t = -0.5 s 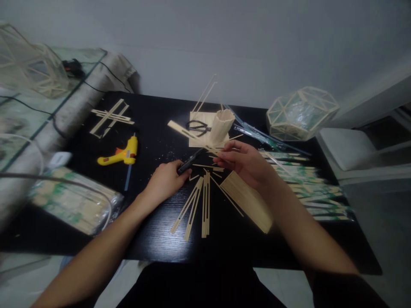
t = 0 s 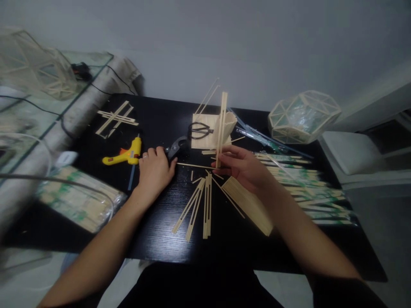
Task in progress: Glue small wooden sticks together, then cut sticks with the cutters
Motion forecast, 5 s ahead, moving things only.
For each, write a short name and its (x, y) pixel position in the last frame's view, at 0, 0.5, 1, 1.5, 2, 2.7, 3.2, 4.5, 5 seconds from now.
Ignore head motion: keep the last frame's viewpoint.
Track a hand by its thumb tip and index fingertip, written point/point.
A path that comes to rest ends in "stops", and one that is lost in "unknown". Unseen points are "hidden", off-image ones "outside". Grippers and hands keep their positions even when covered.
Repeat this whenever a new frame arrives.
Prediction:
pair of wooden chopsticks: (222, 130) (220, 132) (218, 133) (215, 135) (218, 134) (226, 127) (222, 124) (220, 160) (225, 156)
yellow hot glue gun: (132, 153) (132, 153) (132, 153) (132, 153) (132, 153) (134, 151) hidden (178, 166) (184, 171)
left hand: (175, 158)/(161, 152) (171, 156)/(158, 151) (178, 160)/(163, 153) (178, 158)/(165, 153) (170, 148)/(157, 143) (127, 157)/(126, 149) unknown
right hand: (218, 156)/(219, 153) (215, 157)/(216, 156) (215, 158)/(215, 156) (213, 159)/(215, 158) (215, 158)/(217, 157) (219, 158)/(221, 151) (216, 161)/(218, 152) (216, 181)/(222, 181) (215, 185)/(216, 177)

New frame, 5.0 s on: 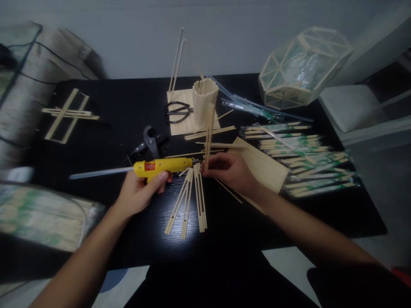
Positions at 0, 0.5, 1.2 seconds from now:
pair of wooden chopsticks: (209, 139) (212, 142) (218, 144)
yellow hot glue gun: (160, 168) (165, 170) (167, 173)

